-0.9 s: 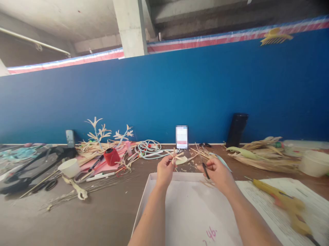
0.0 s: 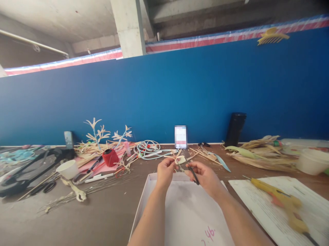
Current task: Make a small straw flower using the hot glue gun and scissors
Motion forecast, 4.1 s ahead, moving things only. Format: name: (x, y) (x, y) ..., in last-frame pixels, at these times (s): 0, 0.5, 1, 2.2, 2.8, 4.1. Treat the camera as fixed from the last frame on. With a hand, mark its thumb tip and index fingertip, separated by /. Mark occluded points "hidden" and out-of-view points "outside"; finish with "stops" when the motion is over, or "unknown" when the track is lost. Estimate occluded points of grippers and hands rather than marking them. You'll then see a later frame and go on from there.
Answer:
small black-handled scissors: (191, 169) (192, 170) (203, 164) (198, 167) (196, 170) (198, 173)
right hand: (186, 172)/(186, 165) (186, 172)/(186, 165) (200, 166)/(210, 171) (193, 168)/(195, 164) (192, 172)/(192, 169) (195, 177)/(196, 174)

